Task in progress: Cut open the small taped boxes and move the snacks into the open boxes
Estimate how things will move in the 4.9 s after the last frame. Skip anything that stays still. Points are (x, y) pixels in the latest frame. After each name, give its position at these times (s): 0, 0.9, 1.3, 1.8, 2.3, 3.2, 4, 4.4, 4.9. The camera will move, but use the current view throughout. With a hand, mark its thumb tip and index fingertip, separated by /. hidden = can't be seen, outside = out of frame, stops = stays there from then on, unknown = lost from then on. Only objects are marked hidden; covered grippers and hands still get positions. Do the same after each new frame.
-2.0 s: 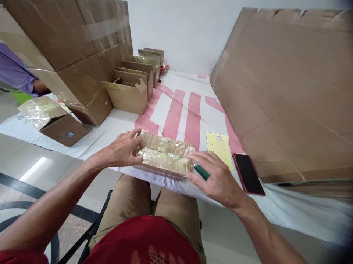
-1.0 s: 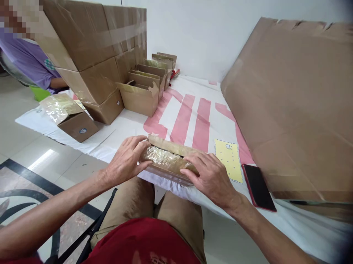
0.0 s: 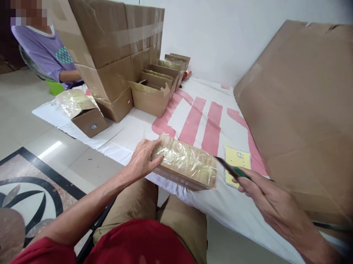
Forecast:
small taped cardboard box: (184, 164) (184, 166) (185, 165) (185, 168) (186, 168) (185, 165) (184, 173) (187, 170) (183, 170)
green utility knife: (236, 172) (201, 164) (213, 148) (180, 147) (177, 149) (245, 187) (234, 206) stops
green and white drink carton: hidden hidden hidden hidden hidden hidden (188, 169) (188, 169) (181, 165)
left hand: (159, 157)/(162, 144) (154, 152)/(162, 150) (154, 150)/(157, 149) (155, 150)/(161, 151) (157, 151)/(164, 152) (160, 153)/(162, 149) (161, 190)/(165, 182) (174, 163)/(177, 169) (166, 164)/(161, 156)
right hand: (237, 175)/(227, 169) (202, 164)/(210, 174) (214, 148)/(228, 161) (184, 149)/(185, 155) (181, 150)/(185, 156) (241, 180)/(232, 181) (205, 172)/(198, 157) (210, 141)/(205, 143) (189, 167)/(187, 167)

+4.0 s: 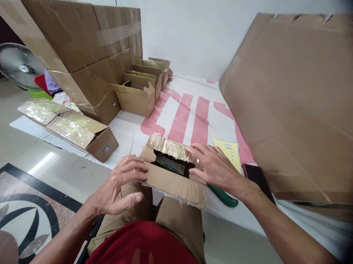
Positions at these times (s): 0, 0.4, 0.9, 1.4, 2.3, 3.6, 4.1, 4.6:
small taped cardboard box: (173, 169) (177, 166) (173, 166) (173, 168) (176, 161) (176, 161) (176, 161) (176, 164)
green and white drink carton: (169, 164) (169, 164) (165, 162) (170, 150) hidden (132, 109) (134, 110) (129, 111)
left hand: (145, 189)/(150, 181) (159, 161)/(164, 166) (153, 162)/(148, 155) (152, 155)/(146, 139) (145, 106)/(141, 59) (128, 117)/(128, 109) (133, 114)/(132, 110) (139, 184)/(140, 156)
right hand: (193, 166)/(186, 151) (195, 135)/(192, 137) (176, 163)/(175, 163) (179, 156)/(173, 137) (228, 66)/(209, 92) (135, 113)/(143, 111) unknown

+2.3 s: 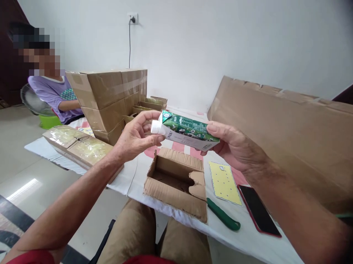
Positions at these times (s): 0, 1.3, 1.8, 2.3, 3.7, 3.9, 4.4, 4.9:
small taped cardboard box: (176, 182) (176, 182) (176, 182) (177, 184) (132, 136) (132, 136) (136, 131) (142, 126)
green and white drink carton: (186, 131) (138, 135) (140, 136) (138, 137) hidden hidden hidden hidden
left hand: (167, 139)/(163, 116) (133, 141)/(133, 134) (138, 139)/(137, 136) (145, 205)/(144, 177) unknown
right hand: (203, 125)/(197, 131) (141, 138)/(147, 137) unknown

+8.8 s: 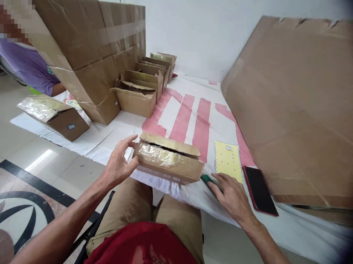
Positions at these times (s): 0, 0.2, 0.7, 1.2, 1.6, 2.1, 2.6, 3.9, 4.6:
green utility knife: (210, 182) (217, 193) stops
purple tissue pack: hidden (168, 157) (168, 157) (168, 157) (164, 156) (165, 157) (177, 152) (117, 45) (130, 108)
left hand: (134, 156)/(138, 136) (131, 161)/(140, 162) (147, 159)/(152, 162) (153, 167)/(143, 159) (149, 170)/(144, 153) (149, 169)/(144, 158) (139, 158)/(140, 149) (100, 60)/(98, 47) (130, 114)/(121, 107)
right hand: (210, 181)/(209, 176) (213, 171)/(203, 167) (189, 165)/(194, 169) (192, 158)/(189, 158) (175, 161)/(170, 152) (179, 162)/(178, 163) (200, 135)/(202, 145) (142, 75)/(147, 40) (135, 111)/(138, 111)

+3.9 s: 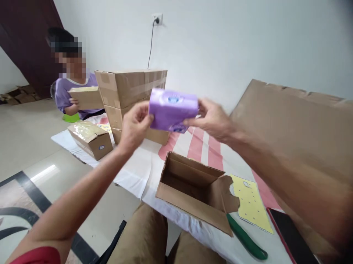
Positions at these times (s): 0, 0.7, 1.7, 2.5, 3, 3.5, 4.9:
small taped cardboard box: (196, 192) (196, 192) (194, 180) (155, 142) (150, 135) (153, 132) (148, 133)
purple tissue pack: (173, 111) (151, 136) (155, 139) hidden hidden hidden hidden
small taped cardboard box: (90, 139) (90, 139) (90, 139) (90, 139) (90, 139) (90, 139) (184, 186)
left hand: (157, 114)/(155, 107) (147, 141)/(141, 134) (169, 174)/(163, 171) (164, 162)/(149, 153) (156, 149)/(146, 146) (158, 143)/(149, 139) (163, 185)/(155, 171)
right hand: (181, 124)/(184, 104) (154, 139)/(155, 139) (209, 204)/(217, 174) (167, 151)/(171, 136) (160, 146)/(168, 131) (161, 140)/(169, 126) (212, 209)/(207, 174)

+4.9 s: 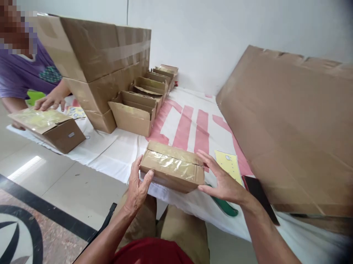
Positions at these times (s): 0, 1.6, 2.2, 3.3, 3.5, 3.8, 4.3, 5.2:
small taped cardboard box: (172, 167) hidden (153, 169) hidden hidden (157, 169) (168, 166) (162, 163)
small blue and white sticker: (114, 150) (114, 150) (177, 182) (232, 167) stops
right hand: (199, 185)/(196, 153) (196, 193)/(190, 186) (189, 185)/(186, 187) (233, 168)/(233, 165) (236, 167)/(236, 162) (244, 163)/(237, 160) (187, 171)/(192, 157) (170, 142)/(167, 143)

